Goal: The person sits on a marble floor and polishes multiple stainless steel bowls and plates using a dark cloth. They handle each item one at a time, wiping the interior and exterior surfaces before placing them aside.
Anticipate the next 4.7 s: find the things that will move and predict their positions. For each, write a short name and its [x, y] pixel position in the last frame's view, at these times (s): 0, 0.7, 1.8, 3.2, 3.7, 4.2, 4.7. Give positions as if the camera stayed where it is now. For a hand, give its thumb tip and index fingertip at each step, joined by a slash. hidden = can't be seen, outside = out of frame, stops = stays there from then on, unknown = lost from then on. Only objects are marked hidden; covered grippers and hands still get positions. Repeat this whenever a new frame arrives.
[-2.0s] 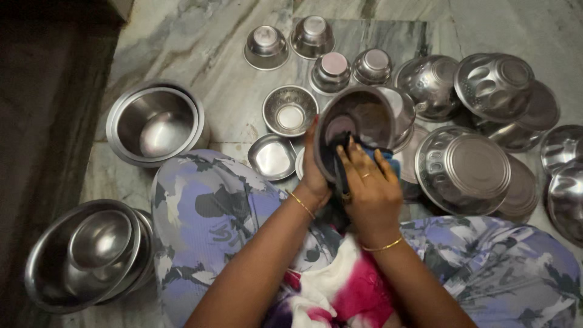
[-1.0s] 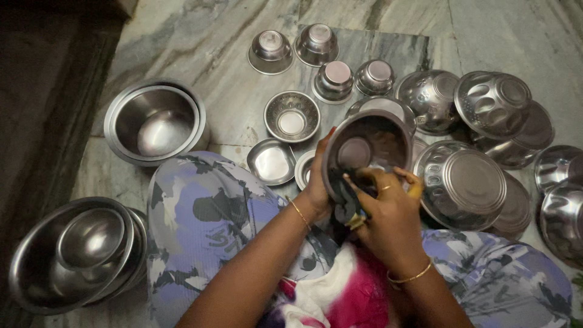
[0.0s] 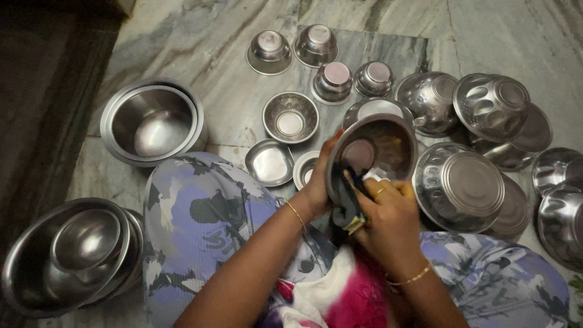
steel bowl with dimpled sides: [373, 157] [374, 155] [384, 160] [387, 168] [380, 167] [384, 171] [374, 158]
dark cloth with yellow tag: [348, 200] [349, 196] [355, 200] [352, 217] [347, 209] [349, 218] [347, 209]
left hand: [333, 138]/[366, 150] [335, 131]/[365, 147] [349, 145]/[369, 139] [377, 157]/[382, 173] [358, 145]/[377, 145] [373, 155]/[387, 152] [344, 136]/[377, 147]
right hand: [349, 217]/[347, 182] [353, 211]/[348, 171] [355, 217]/[364, 164] [357, 219]/[366, 195] [345, 214]/[351, 187] [356, 219]/[366, 196] [345, 213]/[350, 187]

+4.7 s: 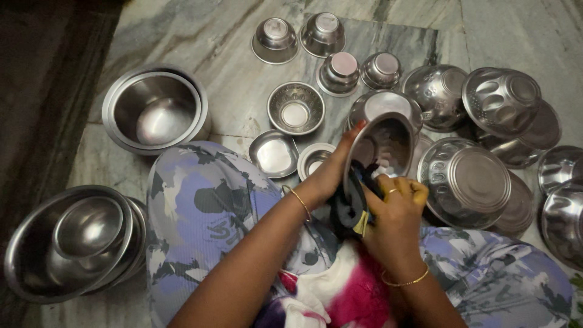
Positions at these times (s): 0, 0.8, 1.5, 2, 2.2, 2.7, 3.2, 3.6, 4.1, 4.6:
steel bowl with dimpled sides: [380, 151] [371, 148] [273, 64] [238, 75] [235, 80] [237, 82] [243, 82] [243, 82] [243, 82] [264, 93]
steel bowl with etched pattern: [295, 108] [295, 108] [295, 108] [295, 108] [295, 108] [295, 108] [301, 110] [316, 102] [244, 78] [266, 87]
dark cloth with yellow tag: [352, 202] [357, 201] [383, 202] [379, 206] [375, 206] [369, 206] [368, 207] [362, 207] stops
left hand: [350, 128]/[383, 141] [347, 130]/[356, 125] [252, 67]/[243, 56] [230, 72]/[230, 88] [229, 77]/[225, 94] [242, 88]/[216, 109] [281, 115]/[267, 118] [283, 107]/[275, 109] [239, 97]/[233, 107] [252, 107]/[224, 94]
right hand: [350, 206]/[355, 180] [367, 208]/[373, 184] [407, 203]/[414, 170] [402, 205]/[407, 175] [398, 206]/[401, 177] [395, 210]/[399, 176] [392, 209]/[394, 179] [386, 209]/[389, 175] [383, 210]/[384, 179] [382, 209]/[382, 180]

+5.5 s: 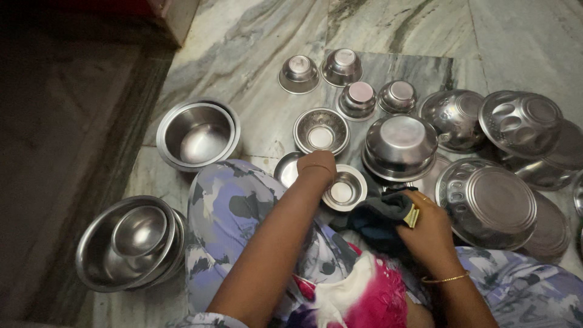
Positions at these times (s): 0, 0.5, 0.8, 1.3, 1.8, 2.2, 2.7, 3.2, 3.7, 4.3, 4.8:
small steel cup with pinkish base: [357, 100] [357, 100] [357, 100] [367, 96] [362, 92] [396, 190] [388, 194] [390, 192] [401, 188] [397, 180] [399, 195]
dark cloth with yellow tag: [377, 219] [374, 219] [373, 224] [368, 232] [408, 211] [414, 223] [406, 201] [391, 211] [390, 227] [401, 209] [403, 215]
left hand: [328, 176]/[327, 170] [351, 131]/[350, 122] [360, 117]/[362, 89] [376, 114]/[363, 72] [367, 81]/[361, 81] [385, 170]/[396, 172] [385, 169]/[397, 177] [390, 171]/[393, 182] [374, 149]/[402, 163] [393, 163]/[395, 171] [404, 178]/[399, 195]
right hand: [399, 224]/[401, 190] [393, 233]/[390, 198] [389, 240]/[388, 206] [383, 246]/[377, 211] [436, 220]/[448, 185] [380, 241]/[386, 213] [388, 227]/[388, 204] [378, 225]/[378, 198] [411, 193]/[399, 192] [406, 208]/[417, 204] [422, 187]/[427, 174]

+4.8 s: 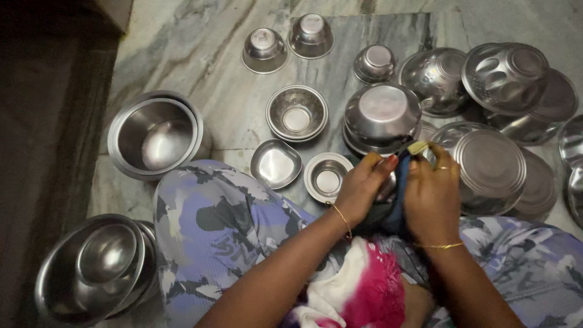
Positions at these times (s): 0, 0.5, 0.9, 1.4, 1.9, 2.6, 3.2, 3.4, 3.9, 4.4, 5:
small steel cup with pinkish base: [387, 179] [387, 176] [369, 174] [409, 153] [390, 165] [399, 149] [377, 171] [392, 159] [394, 159] [377, 162] [384, 171]
dark cloth with yellow tag: [394, 200] [396, 202] [380, 176] [392, 233] [404, 207] [403, 200] [371, 210] [394, 200] [392, 206] [365, 200] [365, 209]
left hand: [391, 160]/[388, 177] [394, 169]/[382, 173] [367, 147]/[367, 164] [434, 177]/[414, 171] [365, 132]/[361, 127] [411, 165]/[384, 126] [390, 155]/[384, 135] [400, 154]/[403, 134] [406, 171]/[401, 139] [356, 137]/[375, 140] [367, 144]/[379, 148]
right hand: [411, 167]/[415, 152] [373, 191]/[380, 164] [362, 189]/[392, 144] [470, 157]/[409, 166] [424, 161]/[414, 167] [403, 179]/[412, 166] [361, 205]/[363, 192] [385, 197]/[393, 174] [392, 195]/[396, 183] [354, 212]/[361, 195] [353, 222]/[357, 203]

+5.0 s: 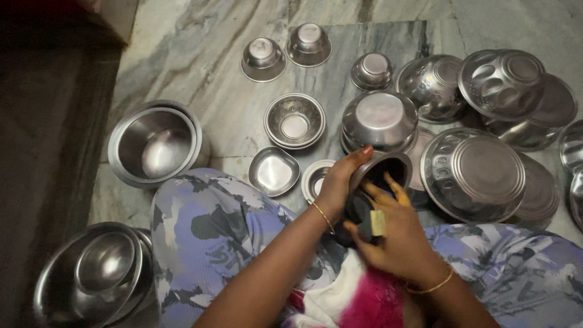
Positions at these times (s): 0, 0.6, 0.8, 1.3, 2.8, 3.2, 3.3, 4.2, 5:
small steel cup with pinkish base: [380, 179] [381, 185] [378, 171] stops
dark cloth with yellow tag: [361, 217] [367, 221] [366, 207] [368, 205] [363, 207] [357, 207] [367, 207] stops
left hand: [363, 152]/[376, 155] [386, 173]/[393, 167] [358, 151]/[372, 147] [360, 152]/[376, 151] [372, 155]/[383, 157] [362, 149]/[375, 146] [375, 153]/[382, 160] [377, 154]/[385, 155] [383, 158]/[385, 158]
right hand: [348, 230]/[352, 211] [358, 230]/[365, 216] [348, 223]/[364, 185] [350, 216]/[367, 176] [368, 228]/[368, 210] [355, 224]/[364, 192] [359, 217]/[362, 197] [362, 217]/[367, 204] [359, 218]/[362, 205]

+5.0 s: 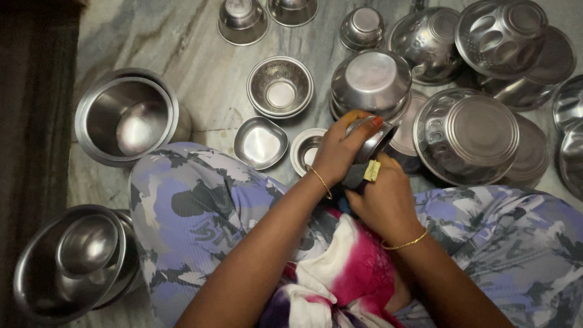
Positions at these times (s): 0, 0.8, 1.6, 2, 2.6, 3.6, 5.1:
small steel cup with pinkish base: [371, 138] [371, 142] [377, 136] [373, 142] [379, 137] [367, 143] [392, 132]
dark cloth with yellow tag: [357, 177] [360, 179] [357, 178] [362, 177] [354, 174] [346, 186] [372, 177]
left hand: [374, 123]/[377, 124] [377, 125]/[378, 127] [362, 117]/[374, 120] [369, 122]/[377, 127] [360, 115]/[375, 128] [363, 119]/[373, 120] [385, 137]/[387, 118]
right hand: [349, 188]/[352, 174] [348, 192]/[356, 174] [352, 191]/[358, 170] [356, 190]/[357, 174] [356, 195]/[353, 172] [359, 196]/[358, 179] [364, 178]/[373, 166]

